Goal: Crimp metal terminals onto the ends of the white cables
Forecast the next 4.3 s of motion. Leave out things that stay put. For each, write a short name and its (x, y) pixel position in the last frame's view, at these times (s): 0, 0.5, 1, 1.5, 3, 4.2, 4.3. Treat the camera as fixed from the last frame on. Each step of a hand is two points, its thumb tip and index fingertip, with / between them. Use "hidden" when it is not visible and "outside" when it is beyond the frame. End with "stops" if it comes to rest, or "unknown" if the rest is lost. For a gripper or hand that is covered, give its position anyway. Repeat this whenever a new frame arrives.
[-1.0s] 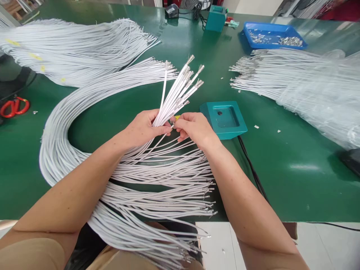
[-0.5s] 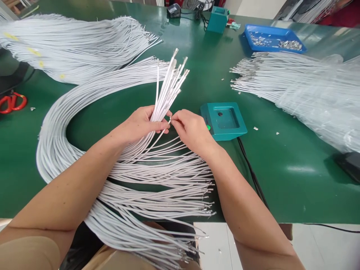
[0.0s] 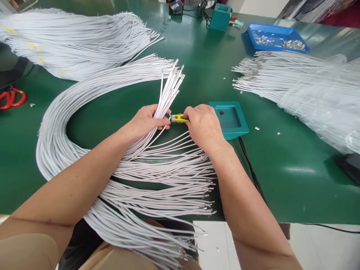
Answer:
left hand: (171, 122)/(170, 114) (172, 123)/(171, 115) (171, 123)/(170, 116) (171, 121)/(169, 118) (176, 125)/(167, 120) (178, 123)/(169, 118) (177, 122)/(169, 118)
right hand: (192, 120)/(185, 118) (193, 116)/(186, 118) (202, 109)/(202, 100) (156, 141)/(156, 144) (169, 110)/(175, 116) (181, 101)/(173, 109) (180, 102)/(174, 109)

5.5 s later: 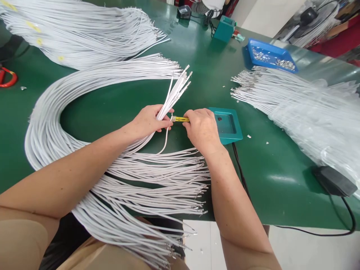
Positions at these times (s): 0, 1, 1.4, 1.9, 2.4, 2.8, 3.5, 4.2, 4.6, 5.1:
left hand: (175, 125)/(175, 113) (171, 126)/(171, 118) (171, 122)/(170, 110) (174, 117)/(172, 113) (178, 122)/(172, 120) (178, 121)/(169, 119) (178, 122)/(169, 120) (180, 122)/(170, 119) (179, 125)/(172, 121) (178, 121)/(170, 118)
right hand: (189, 120)/(185, 120) (201, 114)/(204, 103) (184, 114)/(182, 110) (157, 146)/(163, 156) (180, 106)/(181, 116) (183, 104)/(181, 114) (192, 97)/(181, 111) (180, 110)/(184, 120) (188, 101)/(180, 115) (182, 108)/(179, 108)

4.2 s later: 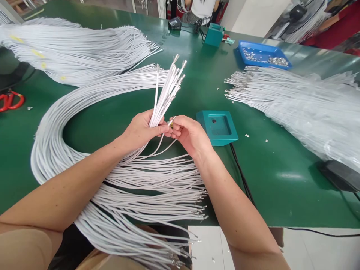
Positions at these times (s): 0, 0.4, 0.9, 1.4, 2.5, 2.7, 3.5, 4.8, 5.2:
single white cable: hidden hidden hidden hidden hidden hidden hidden (170, 128) (161, 140)
left hand: (173, 128)/(164, 125) (173, 131)/(166, 128) (171, 127)/(163, 125) (167, 125)/(162, 124) (170, 128)/(170, 115) (170, 128)/(169, 118) (168, 131)/(168, 123) (173, 133)/(171, 130) (170, 127)/(162, 125)
right hand: (171, 117)/(177, 125) (176, 108)/(172, 122) (172, 115)/(170, 115) (173, 122)/(174, 126) (183, 122)/(178, 122) (185, 125)/(180, 125) (196, 117)/(197, 108) (176, 108)/(182, 119) (177, 105)/(170, 118)

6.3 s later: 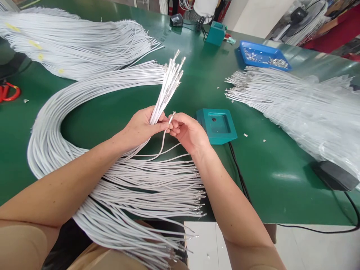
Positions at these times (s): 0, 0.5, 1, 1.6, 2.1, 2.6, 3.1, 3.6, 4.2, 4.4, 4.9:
single white cable: (164, 137) (165, 138) (163, 137) (164, 138) (164, 136) (159, 138) (161, 138) (161, 140) (159, 130) (160, 132) hidden
left hand: (171, 125)/(165, 123) (173, 128)/(165, 126) (172, 126)/(167, 121) (172, 126)/(177, 111) (173, 126)/(174, 111) (169, 125)/(171, 117) (166, 127)/(168, 118) (165, 128)/(166, 121) (165, 124)/(165, 113) (168, 126)/(166, 120) (170, 128)/(168, 121)
right hand: (172, 114)/(178, 125) (177, 105)/(173, 118) (178, 105)/(173, 115) (176, 109)/(180, 122) (173, 112)/(171, 116) (175, 118)/(171, 124) (187, 122)/(181, 121) (188, 121)/(183, 122) (159, 134)/(159, 135) (151, 151)/(155, 154) (163, 122)/(170, 123)

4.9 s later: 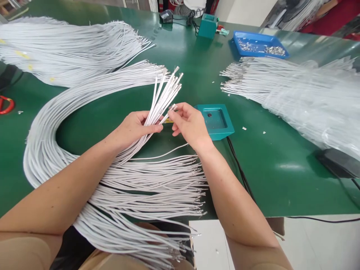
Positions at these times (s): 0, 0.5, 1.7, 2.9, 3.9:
bunch of white cables: (155, 114) (148, 110) (149, 111) (154, 110) (149, 109)
single white cable: (161, 122) (155, 135) (157, 135) (158, 137) (156, 128)
right hand: (155, 122)/(164, 123) (160, 112)/(164, 119) (166, 107)/(162, 115) (182, 118)/(176, 119) (148, 151)/(150, 153)

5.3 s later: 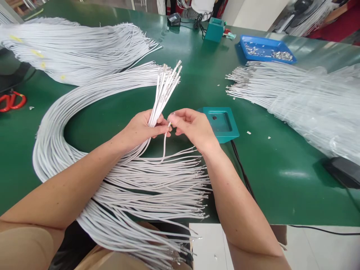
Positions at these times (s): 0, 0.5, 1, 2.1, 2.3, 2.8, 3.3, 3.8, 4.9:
left hand: (173, 128)/(162, 125) (172, 126)/(161, 126) (173, 130)/(163, 129) (169, 124)/(173, 115) (168, 124)/(171, 113) (167, 127)/(168, 117) (167, 128)/(167, 119) (166, 123)/(165, 115) (171, 123)/(163, 120)
right hand: (167, 113)/(171, 118) (170, 115)/(172, 119) (173, 105)/(170, 124) (173, 117)/(170, 123) (178, 116)/(175, 116) (186, 121)/(180, 120) (193, 113)/(193, 106) (158, 139)/(158, 140) (165, 114)/(169, 120)

